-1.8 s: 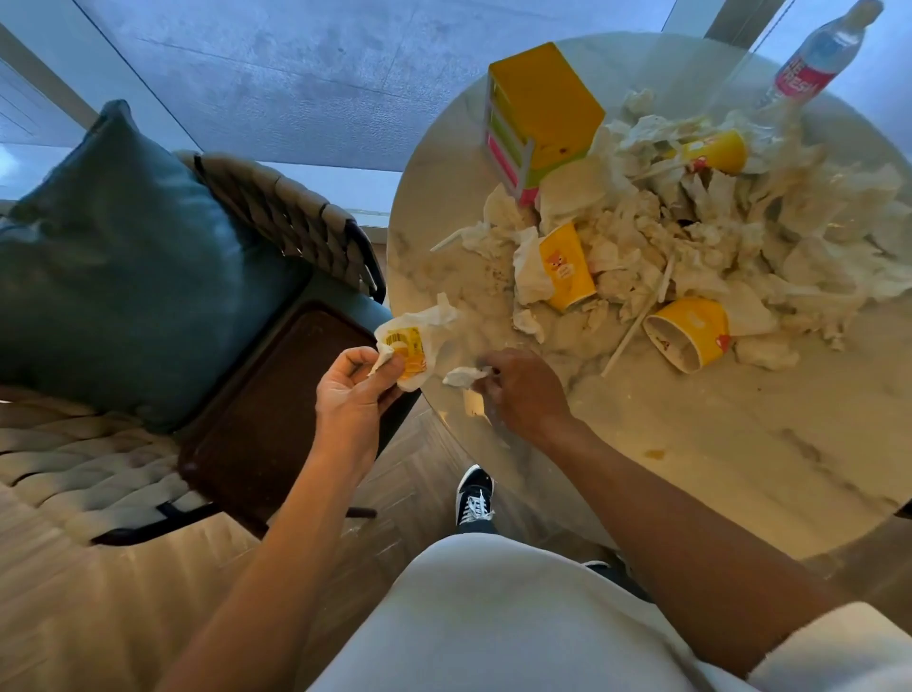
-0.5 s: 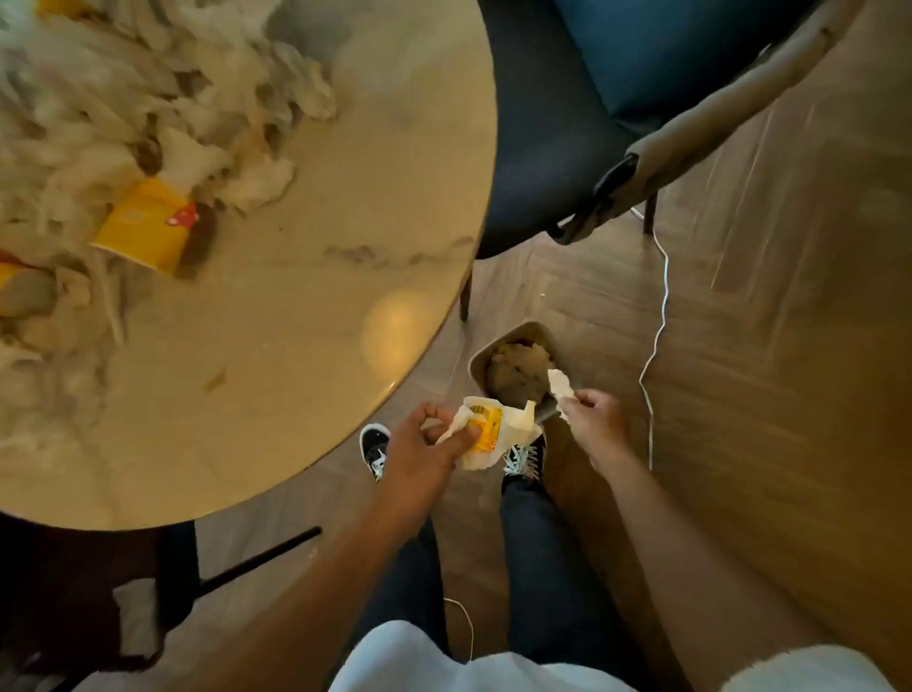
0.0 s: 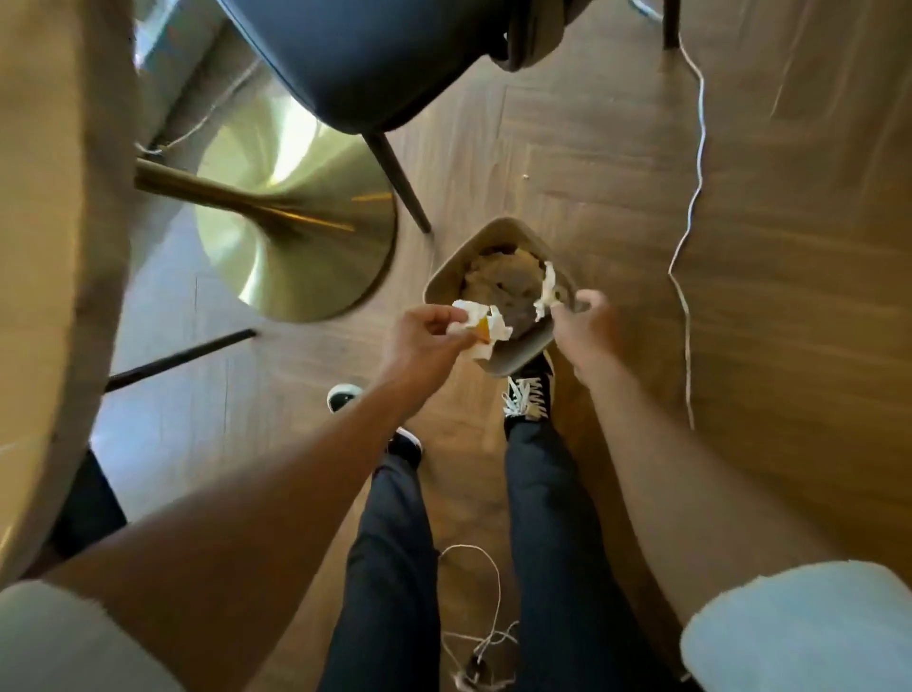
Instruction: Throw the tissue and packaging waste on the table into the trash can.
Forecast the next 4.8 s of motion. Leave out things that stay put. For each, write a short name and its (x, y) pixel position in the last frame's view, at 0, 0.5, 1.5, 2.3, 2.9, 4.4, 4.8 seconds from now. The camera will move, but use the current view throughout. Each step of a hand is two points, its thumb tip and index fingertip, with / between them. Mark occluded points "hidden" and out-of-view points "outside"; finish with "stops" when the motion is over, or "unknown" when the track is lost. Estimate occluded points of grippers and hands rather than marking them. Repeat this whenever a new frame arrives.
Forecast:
yellow paper cup: outside outside outside outside outside (457, 442) (477, 363)
flat white tissue piece: outside outside outside outside outside (502, 342) (472, 316)
left hand: (479, 331)/(471, 319) (484, 328)/(489, 320) outside outside outside (359, 463)/(357, 439) (431, 360)/(417, 345)
right hand: (556, 302)/(567, 295) (548, 336)/(548, 324) outside outside outside (514, 364)/(498, 354) (544, 353)/(525, 340)

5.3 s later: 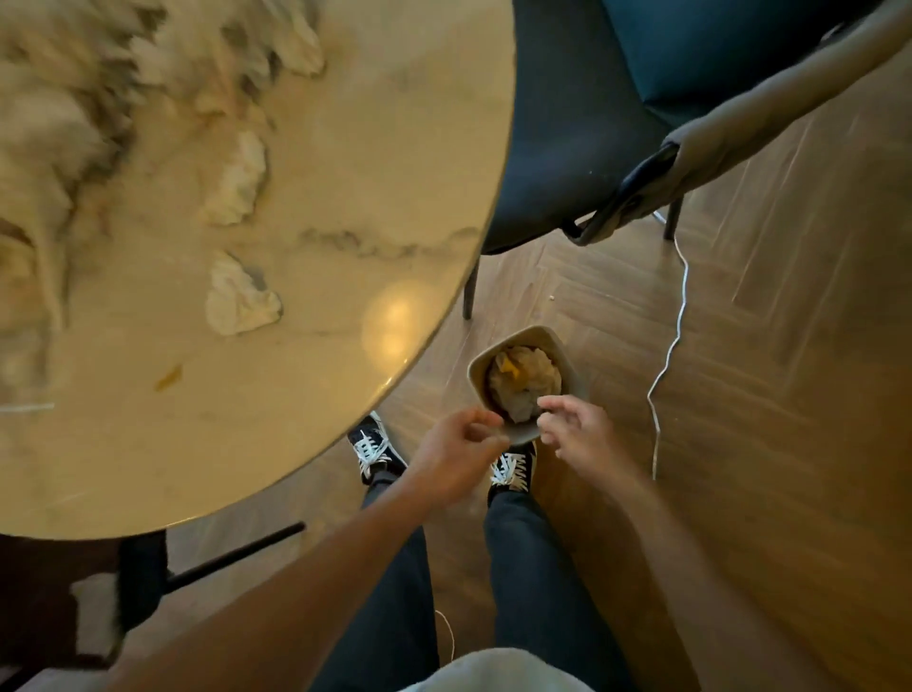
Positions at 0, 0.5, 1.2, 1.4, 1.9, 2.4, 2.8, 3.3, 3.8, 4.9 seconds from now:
crumpled white tissue: (238, 298) (269, 302) (162, 396) (166, 420) (424, 451) (508, 407) (517, 387) hidden hidden hidden
small crumpled white tissue: (237, 180) (237, 180) (244, 198) (270, 245) (517, 417) (555, 396) hidden hidden hidden hidden
left hand: (507, 438)/(505, 423) (248, 326)/(256, 287) (128, 409)/(128, 389) (150, 431)/(114, 447) (410, 505)/(425, 482) (525, 455)/(520, 408) (531, 407)/(529, 392) (531, 417)/(534, 400) (391, 447)/(405, 423) outside
right hand: (542, 414)/(533, 400) (380, 320)/(369, 311) (228, 216)/(239, 194) (272, 251)/(267, 246) (530, 441)/(508, 445) (562, 414)/(547, 404) (558, 404)/(546, 393) (555, 407)/(545, 397) (455, 349)/(439, 338) (9, 126)/(27, 121)

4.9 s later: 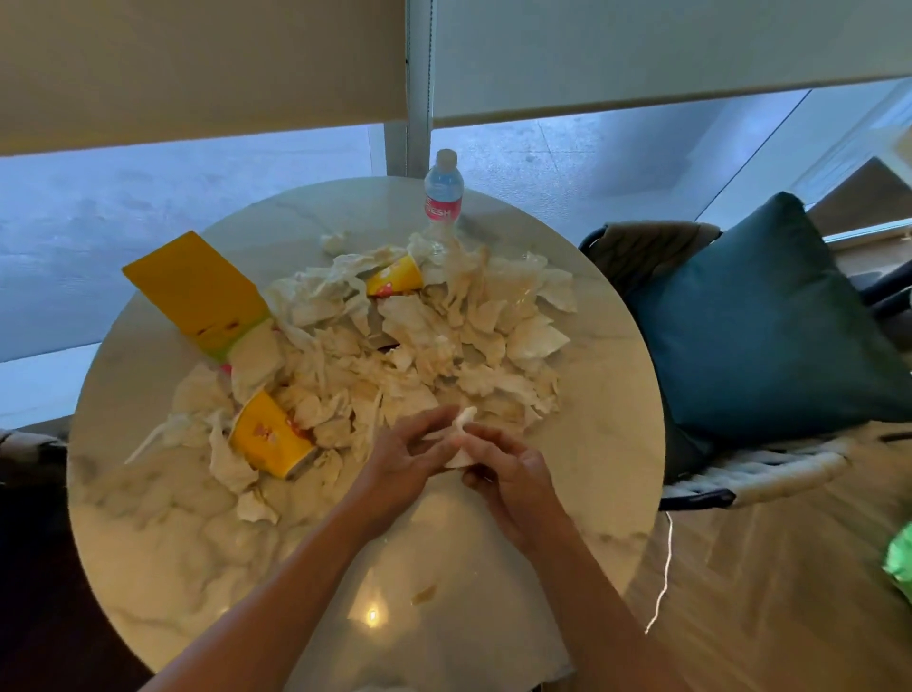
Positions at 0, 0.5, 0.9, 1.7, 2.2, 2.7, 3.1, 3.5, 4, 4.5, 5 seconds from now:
long white tissue piece: (457, 438) (419, 468) (473, 517) outside (612, 642) (629, 656) hidden hidden hidden hidden hidden
ragged white tissue: hidden (513, 383) (546, 429) (660, 666) (628, 629) hidden hidden hidden hidden hidden hidden
white tissue wad: hidden (478, 379) (478, 379) (478, 379) (478, 379) (478, 379) (478, 379) (478, 379) (475, 379) (429, 484) (396, 490)
left hand: (461, 438)/(461, 404) (408, 452)/(409, 435) (446, 476)/(446, 470) outside/(657, 689) (616, 668)/(612, 643) (614, 687)/(615, 673) outside (502, 629)/(515, 609) (391, 520)/(400, 505) (425, 490)/(429, 468) (392, 485)/(396, 475)
right hand: (463, 442)/(457, 433) (506, 390)/(521, 365) (567, 420)/(564, 414) (681, 688)/(668, 661) (653, 662)/(638, 639) (662, 688)/(653, 666) (675, 683)/(665, 664) (573, 523)/(555, 506) (487, 391)/(486, 380) (430, 515)/(418, 518) (489, 403)/(497, 371)

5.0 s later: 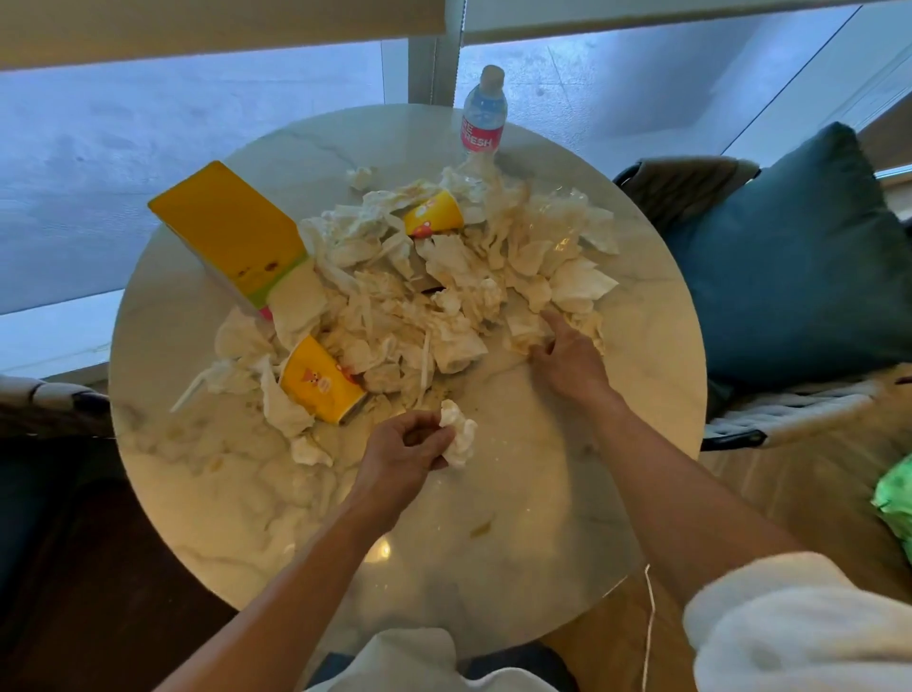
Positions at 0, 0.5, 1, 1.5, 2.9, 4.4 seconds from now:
white tissue wad: (457, 432) (501, 470) (704, 612) (653, 576) hidden hidden
torn white tissue piece: (526, 330) (581, 379) (712, 596) (623, 562) hidden hidden
crumpled tissue scrap: (587, 329) (587, 329) (587, 329) (587, 329) (587, 329) (539, 414)
left hand: (452, 427)/(456, 418) (495, 467)/(494, 459) (688, 621)/(699, 607) (646, 584)/(649, 568) (660, 499)/(672, 486) (572, 406)/(569, 387)
right hand: (535, 347)/(541, 315) (594, 397)/(590, 401) (739, 609)/(732, 597) (641, 577)/(630, 561) (685, 434)/(667, 420) (599, 315)/(593, 317)

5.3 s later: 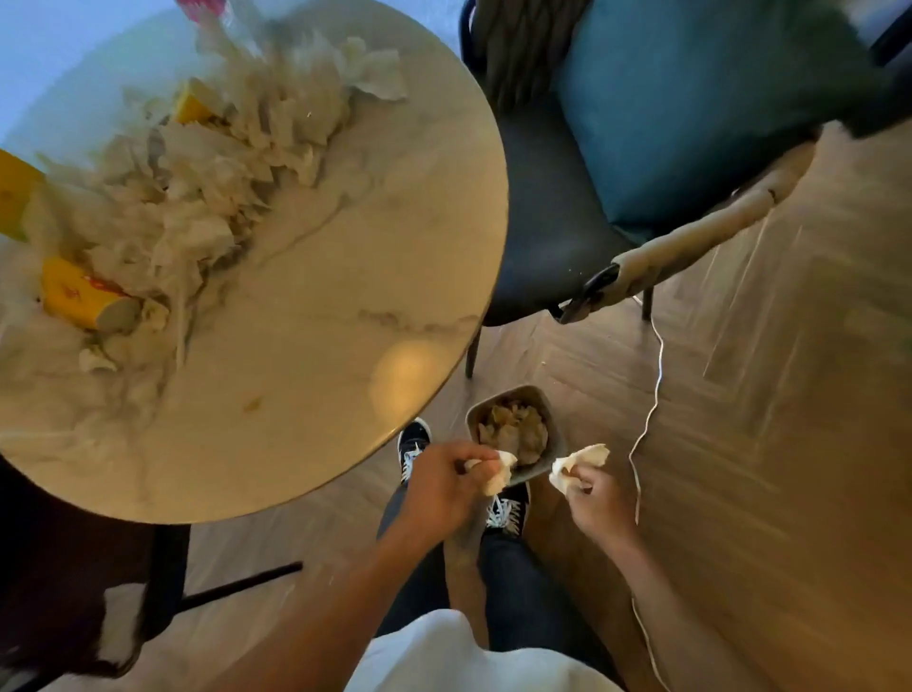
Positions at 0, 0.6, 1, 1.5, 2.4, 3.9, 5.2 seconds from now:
crumpled tissue scrap: (494, 471) (509, 458) hidden hidden hidden hidden hidden
broad white tissue piece: (579, 464) (540, 434) (533, 419) hidden hidden hidden hidden
folded white tissue: (204, 237) (204, 237) (204, 237) (204, 237) (200, 244) (73, 385) (512, 470)
small white tissue piece: hidden hidden hidden hidden hidden (173, 270) (535, 436)
left hand: (494, 465)/(504, 461) (508, 456)/(509, 439) (512, 446)/(519, 440) (481, 480)/(492, 466) (91, 405)/(101, 386) (80, 385)/(82, 373) (511, 488)/(512, 457)
right hand: (568, 484)/(553, 477) (534, 453)/(529, 442) (554, 459)/(552, 449) (511, 435)/(505, 417) (181, 232)/(217, 235) (165, 268)/(177, 271) (541, 467)/(542, 444)

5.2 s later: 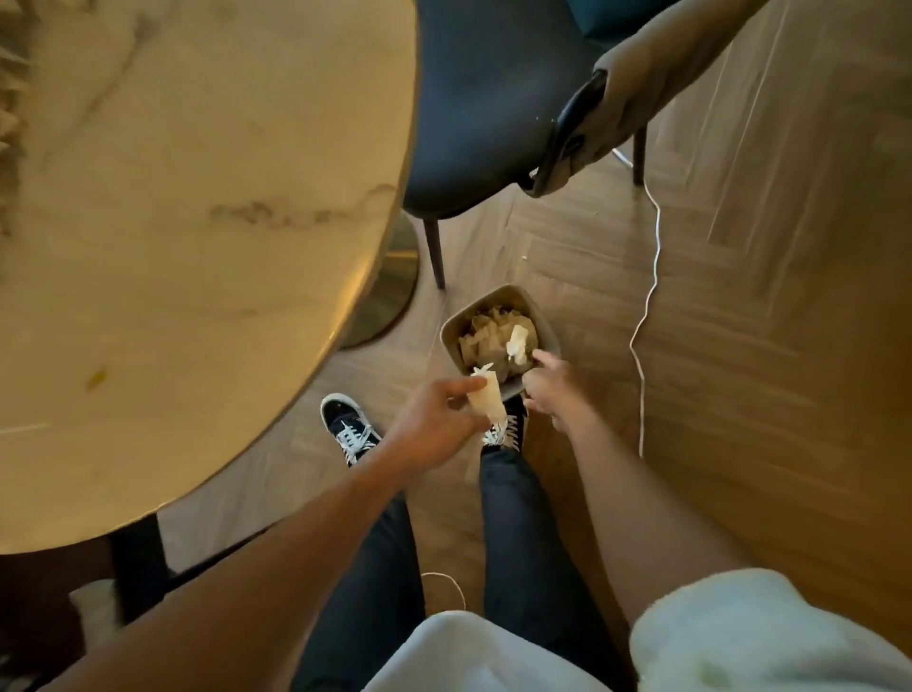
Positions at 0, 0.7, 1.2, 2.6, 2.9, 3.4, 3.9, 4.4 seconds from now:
folded white tissue: (487, 395) (491, 371) hidden hidden hidden hidden hidden hidden
long white straw: outside outside outside outside (72, 369) (378, 363) (588, 378) (570, 384)
stained white tissue: hidden hidden hidden outside outside outside (519, 382) (489, 331)
left hand: (490, 418)/(488, 377) (462, 410)/(475, 395) (169, 506)/(182, 474) outside outside outside (490, 402)/(505, 381) (493, 371)/(501, 358)
right hand: (530, 379)/(528, 351) (521, 410)/(512, 385) (258, 389)/(242, 368) outside (82, 424)/(31, 405) (356, 433)/(339, 405) (594, 425)/(592, 402) (579, 407)/(577, 400)

